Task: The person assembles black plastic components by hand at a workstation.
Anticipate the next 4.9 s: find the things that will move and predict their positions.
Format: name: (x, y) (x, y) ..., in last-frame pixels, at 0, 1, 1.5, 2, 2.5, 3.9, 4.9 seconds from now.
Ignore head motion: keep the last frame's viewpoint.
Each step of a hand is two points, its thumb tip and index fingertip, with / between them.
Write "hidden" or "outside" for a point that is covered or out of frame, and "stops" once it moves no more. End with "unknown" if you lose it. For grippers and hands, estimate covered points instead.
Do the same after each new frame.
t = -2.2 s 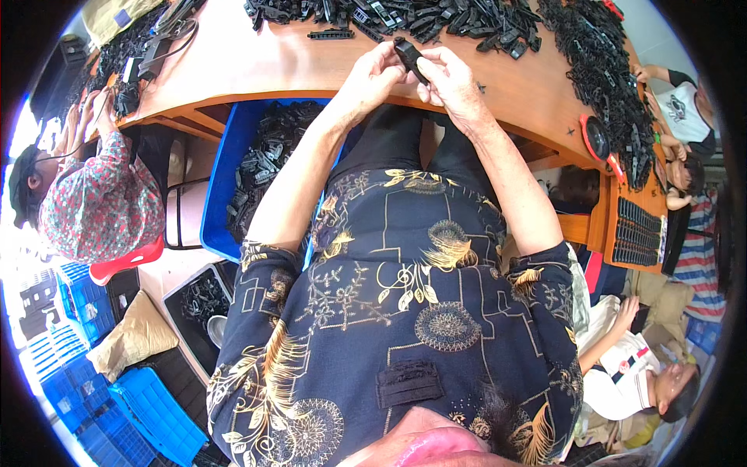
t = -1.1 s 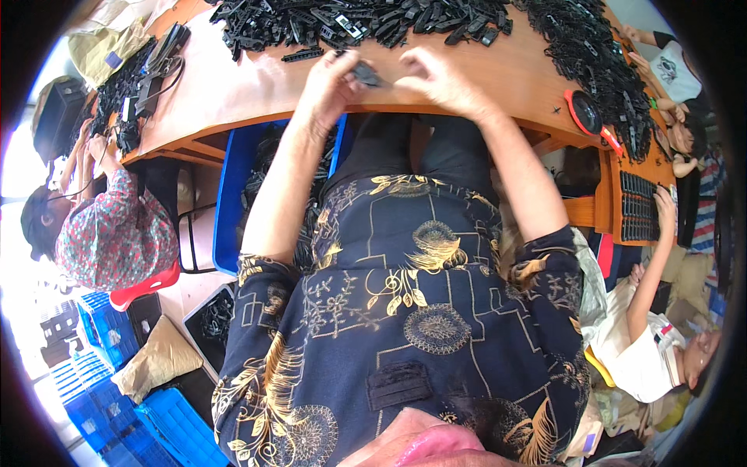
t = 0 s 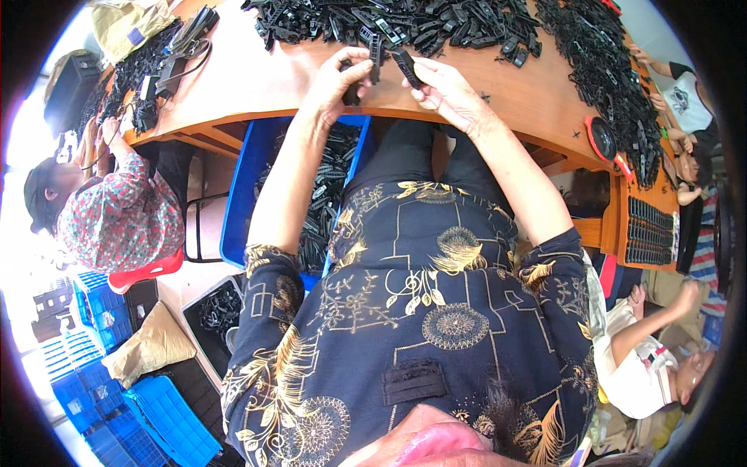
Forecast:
black ribbed plastic strip: (376, 58) (371, 105) (342, 126) hidden hidden hidden hidden
black plastic clip cover: (406, 67) (383, 99) (359, 127) hidden hidden hidden hidden
black plastic clip assembly: hidden hidden hidden hidden (513, 58) (410, 94) (415, 84)
left hand: (370, 65)/(368, 56) (394, 102)/(391, 98) (347, 122)/(347, 115) (283, 141)/(264, 127) (365, 53)/(374, 44) (396, 88)/(402, 84) (412, 78)/(413, 73)
right hand: (417, 68)/(401, 64) (398, 109)/(402, 96) (354, 138)/(351, 131) (446, 71)/(446, 61) (519, 63)/(516, 50) (411, 96)/(411, 81) (419, 96)/(419, 97)

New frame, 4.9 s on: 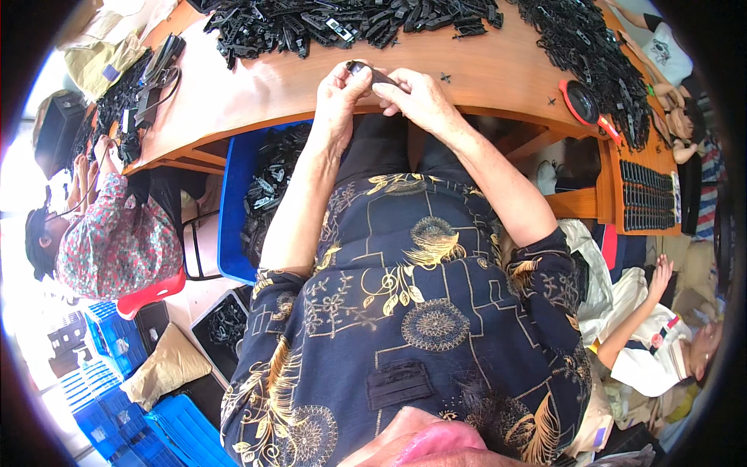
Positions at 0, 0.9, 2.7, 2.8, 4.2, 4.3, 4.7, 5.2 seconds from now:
black plastic clip assembly: hidden (470, 32) (353, 68) (351, 72) hidden hidden hidden hidden
black plastic clip cover: hidden hidden hidden hidden (460, 47) (447, 44) (380, 69) (369, 75)
black ribbed plastic strip: hidden hidden hidden hidden hidden (331, 49) (353, 65) (353, 80)
left hand: (366, 71)/(369, 66) (399, 49)/(393, 36) (355, 64)/(355, 56) (351, 67)/(352, 58) (323, 46)/(326, 35) (327, 53)/(325, 43) (358, 57)/(350, 58) (344, 52)/(358, 58)
right hand: (377, 88)/(380, 89) (472, 37)/(473, 21) (359, 87)/(369, 67) (356, 93)/(362, 76) (460, 46)/(457, 33) (450, 43)/(446, 32) (389, 72)/(378, 62) (367, 80)/(363, 68)

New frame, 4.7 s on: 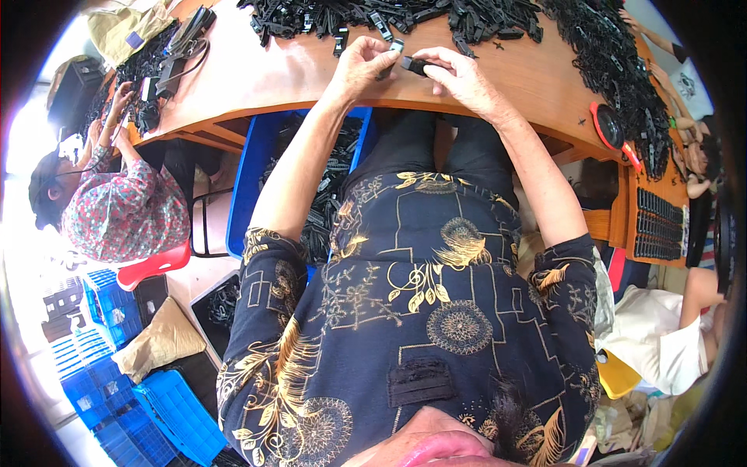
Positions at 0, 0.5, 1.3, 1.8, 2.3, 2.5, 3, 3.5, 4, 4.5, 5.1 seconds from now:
black plastic clip cover: (418, 67) (407, 71) (412, 72) (328, 64) (339, 49) (347, 54) (357, 88) hidden hidden hidden hidden
black ribbed plastic strip: (390, 58) (391, 74) (402, 64) hidden hidden hidden hidden hidden hidden hidden hidden
black ribbed plastic strip: (341, 42) (341, 42) (341, 42) (341, 42) (358, 43) (375, 48) (359, 54) (371, 58) (363, 72) hidden hidden
black plastic clip cover: hidden hidden hidden hidden (478, 38) (421, 45) (390, 55) (393, 61) (380, 79) hidden hidden
left hand: (396, 51)/(388, 51) (386, 45)/(397, 52) (415, 68)/(409, 59) (335, 31)/(333, 43) (352, 54)/(339, 42) (367, 58)/(362, 48) (383, 64)/(381, 47) (388, 57)/(382, 46) (376, 74)/(373, 63) (298, 152)/(287, 142) (366, 178)/(363, 165)
right hand: (427, 70)/(416, 59) (404, 76)/(401, 63) (411, 86)/(415, 81) (449, 52)/(465, 39) (478, 43)/(481, 32) (433, 51)/(424, 43) (406, 58)/(396, 48) (399, 62)/(397, 55) (382, 91)/(392, 88) (474, 62)/(489, 43) (458, 61)/(464, 48)

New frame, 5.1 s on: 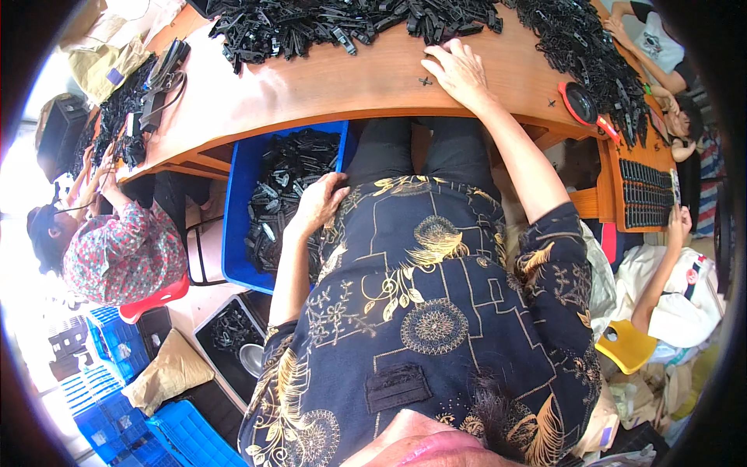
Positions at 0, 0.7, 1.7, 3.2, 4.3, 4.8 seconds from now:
black plastic clip assembly: hidden hidden (365, 40) (352, 87) (357, 95) hidden
left hand: (347, 190)/(343, 178) (342, 188)/(341, 180) (359, 128)/(357, 113) (352, 92)/(343, 70) (352, 94)/(353, 84) (350, 43)/(347, 35)
right hand: (424, 65)/(430, 51) (489, 62)/(489, 58) (372, 45)/(375, 37) (365, 85)/(354, 80) (364, 108)/(366, 104) (448, 21)/(458, 14)

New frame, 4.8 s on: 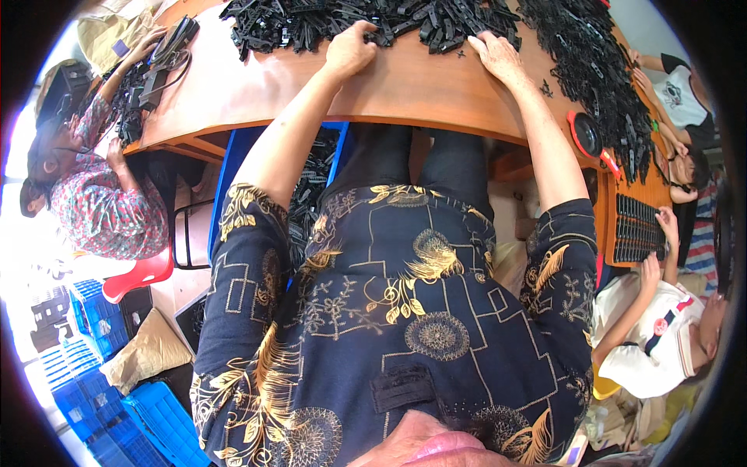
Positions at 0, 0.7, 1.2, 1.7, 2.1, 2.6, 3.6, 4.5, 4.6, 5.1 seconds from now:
black plastic clip cover: hidden (448, 73) (412, 97) (408, 97) (393, 95) (374, 118) hidden hidden hidden hidden
black ribbed plastic strip: hidden hidden (384, 108) (366, 112) (381, 100) (362, 124) hidden hidden hidden hidden
black ribbed plastic strip: hidden hidden (356, 64) (356, 64) (356, 64) (356, 64) (356, 64) (356, 64) (356, 64) (385, 85)
black plastic clip cover: hidden hidden hidden hidden hidden hidden hidden hidden (476, 75) (458, 97)
left hand: (375, 45)/(372, 36) (393, 76)/(377, 64) (398, 85)/(401, 88) (378, 64)/(386, 74) (400, 101)/(391, 84) (375, 122)/(367, 103) (279, 144)/(253, 121) (460, 170)/(482, 143) (402, 104)/(412, 86) (366, 91)/(375, 86)
right hand: (473, 37)/(484, 33) (453, 77)/(445, 65) (419, 103)/(407, 89) (414, 99)/(409, 90) (403, 104)/(401, 98) (388, 132)/(397, 103) (368, 150)/(369, 132) (481, 82)/(479, 75) (482, 82)/(477, 72) (466, 101)/(460, 87)

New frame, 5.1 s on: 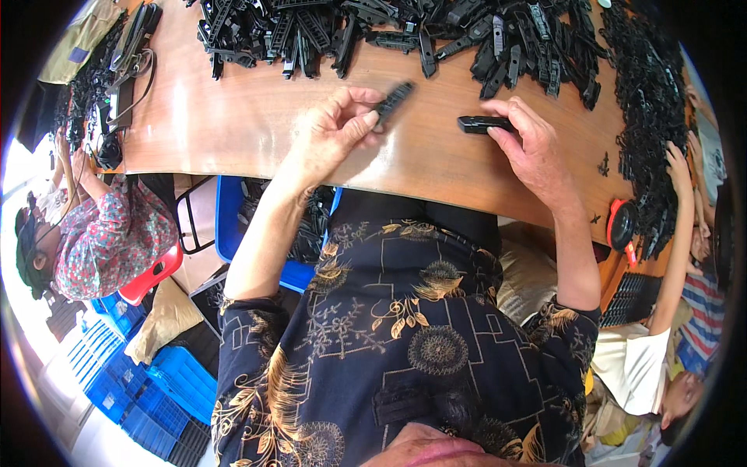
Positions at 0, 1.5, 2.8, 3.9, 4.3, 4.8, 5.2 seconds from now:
black plastic clip cover: (486, 124) (413, 124) hidden hidden hidden hidden hidden
black plastic clip assembly: hidden hidden (534, 63) (420, 86) (369, 140) hidden hidden
left hand: (366, 108)/(377, 97) (415, 128)/(413, 102) (412, 17)/(417, 15) (421, 94)/(412, 68) (370, 145)/(365, 117) (272, 209)/(262, 190) (404, 62)/(413, 39)
right hand: (495, 131)/(490, 111) (414, 154)/(421, 132) (535, 70)/(526, 56) (430, 102)/(429, 88) (369, 167)/(388, 138) (429, 126)/(436, 98) (472, 99)/(464, 72)

